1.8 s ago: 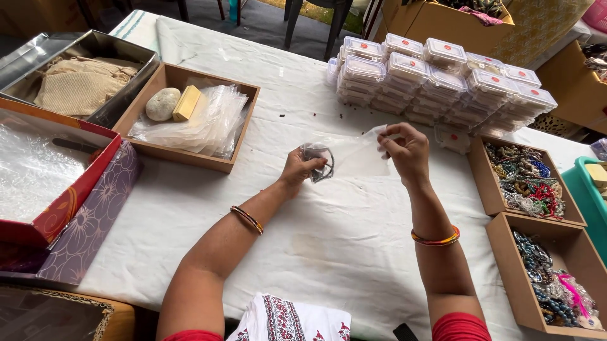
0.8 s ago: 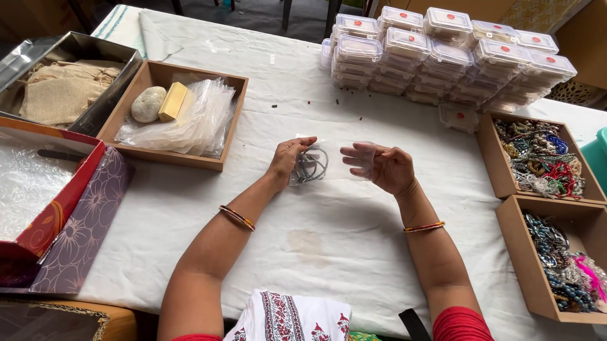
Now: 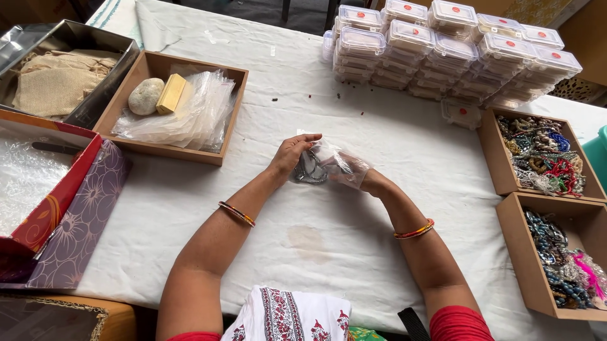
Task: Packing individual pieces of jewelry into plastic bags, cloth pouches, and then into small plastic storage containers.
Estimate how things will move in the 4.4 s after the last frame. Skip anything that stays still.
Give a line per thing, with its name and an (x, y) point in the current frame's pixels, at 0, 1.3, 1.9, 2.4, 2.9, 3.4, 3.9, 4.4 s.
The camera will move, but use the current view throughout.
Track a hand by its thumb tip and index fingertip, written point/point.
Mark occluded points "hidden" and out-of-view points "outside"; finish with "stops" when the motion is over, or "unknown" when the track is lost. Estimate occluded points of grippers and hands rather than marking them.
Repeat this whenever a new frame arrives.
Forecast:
small clear plastic bag: (330, 162) (333, 164) (330, 165) (331, 166) (334, 156) (331, 149) (338, 150) (340, 152)
left hand: (309, 144)/(321, 138) (312, 154)/(314, 130) (307, 151)/(312, 128) (307, 153)/(319, 150) (305, 152)/(314, 139) (306, 142)/(297, 117) (312, 145)/(315, 145) (312, 146)/(313, 141)
right hand: (330, 178)/(323, 163) (347, 177)/(324, 158) (321, 173)/(313, 162) (325, 181)/(315, 165) (373, 139)/(371, 134) (357, 143)/(357, 135) (358, 152)/(359, 147) (363, 152)/(364, 144)

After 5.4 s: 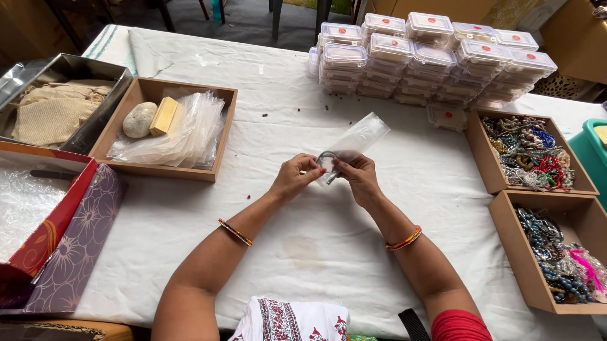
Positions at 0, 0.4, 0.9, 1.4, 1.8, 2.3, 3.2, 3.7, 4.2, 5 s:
dark beaded jewelry strand: (329, 165) (323, 187) (316, 186) (319, 177) (323, 176) (324, 180) (322, 176) (321, 170) stops
small clear plastic bag: (352, 145) (332, 159) (330, 184) (323, 167) (328, 164) (326, 167) stops
beige cloth pouch: (49, 119) (49, 119) (49, 119) (49, 119) (49, 119) (49, 119) (49, 119) (49, 119) (49, 119) (30, 113)
left hand: (322, 170)/(322, 172) (325, 171)/(321, 161) (315, 172)/(318, 168) (306, 161)/(307, 159) (321, 169)/(319, 163) (319, 165)/(318, 162) (321, 170)/(308, 163) (308, 167)/(307, 162) (107, 95)/(87, 83) (78, 113)/(71, 83)
right hand: (337, 160)/(335, 157) (330, 174)/(326, 169) (333, 175)/(325, 166) (318, 191)/(317, 167) (332, 168)/(325, 162) (329, 168)/(325, 164) (327, 172)/(338, 170) (313, 174)/(312, 162) (321, 172)/(322, 165) (321, 173)/(321, 165)

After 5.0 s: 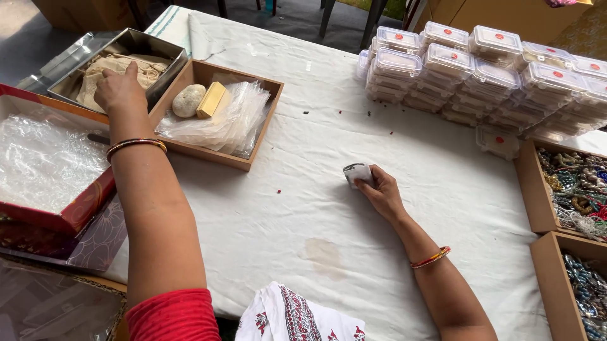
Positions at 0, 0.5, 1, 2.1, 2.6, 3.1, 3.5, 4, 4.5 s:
dark beaded jewelry strand: (356, 173) (355, 174) (381, 158) (358, 186) hidden hidden hidden hidden hidden
small clear plastic bag: (358, 174) (357, 174) (383, 160) (359, 183) (355, 176) hidden hidden hidden hidden
beige cloth pouch: (96, 87) (86, 79) (322, 140) (335, 153) (334, 151) (337, 145) (331, 149) (349, 160) (348, 161)
left hand: (134, 90)/(132, 62) (121, 72)/(104, 72) (324, 139)/(325, 128) (338, 171)/(337, 170) (340, 177)/(354, 166) (327, 148)/(323, 145) (329, 152)/(329, 148) (342, 174)/(323, 142) (336, 182)/(338, 176)
right hand: (356, 181)/(356, 173) (354, 180)/(354, 172) (379, 162)/(381, 157) (366, 185)/(366, 170) (351, 173)/(363, 164) (345, 170)/(355, 164) (340, 174)/(353, 164) (340, 181)/(346, 166) (347, 177)/(355, 165)

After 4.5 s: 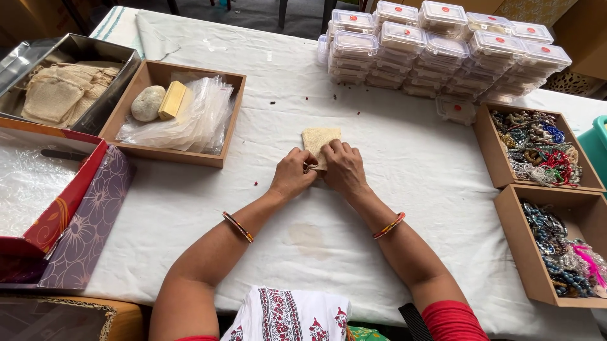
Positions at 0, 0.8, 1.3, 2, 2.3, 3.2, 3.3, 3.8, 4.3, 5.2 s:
beige cloth pouch: (321, 147) (318, 146) (321, 151) (319, 150) (320, 150) (327, 174) (322, 176) (322, 171) stops
left hand: (313, 170)/(314, 164) (313, 164)/(311, 165) (310, 190)/(313, 167) (311, 162)/(320, 157) (315, 168)/(319, 162) (319, 185)/(326, 177) (316, 176)/(320, 170) (323, 167)/(315, 163) (322, 166)/(314, 161) (324, 159)/(318, 137)
right hand: (323, 164)/(328, 151) (318, 172)/(324, 147) (336, 181)/(332, 159) (332, 166)/(333, 164) (335, 178)/(332, 172) (331, 181)/(330, 181) (330, 175)/(331, 176) (329, 162)/(329, 159) (328, 163)/(333, 159) (324, 168)/(324, 158)

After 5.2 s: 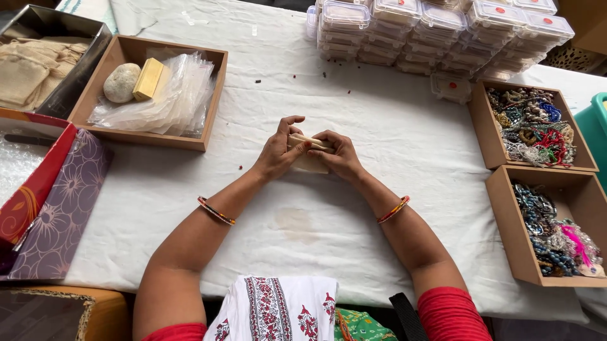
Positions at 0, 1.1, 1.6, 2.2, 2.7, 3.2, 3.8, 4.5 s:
beige cloth pouch: (309, 153) (311, 155) (310, 154) (314, 154) (367, 113) (328, 137) (309, 153) (317, 152)
small clear lidded plastic container: hidden hidden hidden hidden (303, 130) (306, 147) (315, 144) (321, 145)
right hand: (309, 152)/(309, 142) (314, 151)/(317, 144) (313, 149)/(316, 143) (317, 149)/(320, 143) (374, 118)/(381, 115) (337, 142)/(344, 136) (319, 159)/(319, 156) (326, 168)/(331, 164)

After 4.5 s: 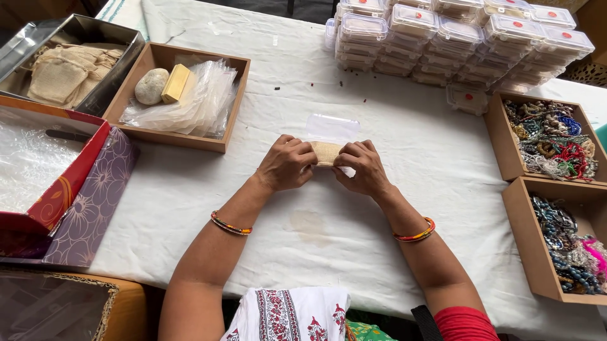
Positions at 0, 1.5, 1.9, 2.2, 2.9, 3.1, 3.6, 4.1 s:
small clear lidded plastic container: (329, 147) (327, 158) (326, 155) (333, 149) (449, 84) (475, 87) (473, 79) (475, 81)
left hand: (310, 165)/(310, 163) (313, 182)/(314, 136) (314, 163)/(316, 142) (317, 152)/(324, 136) (337, 155)/(337, 131) (337, 152)/(333, 134) stops
right hand: (333, 169)/(338, 166) (330, 175)/(349, 125) (332, 164)/(346, 128) (336, 158)/(354, 122) (454, 92)/(457, 87) (488, 95)/(487, 87) (466, 86)/(490, 84) (567, 123)/(567, 124)

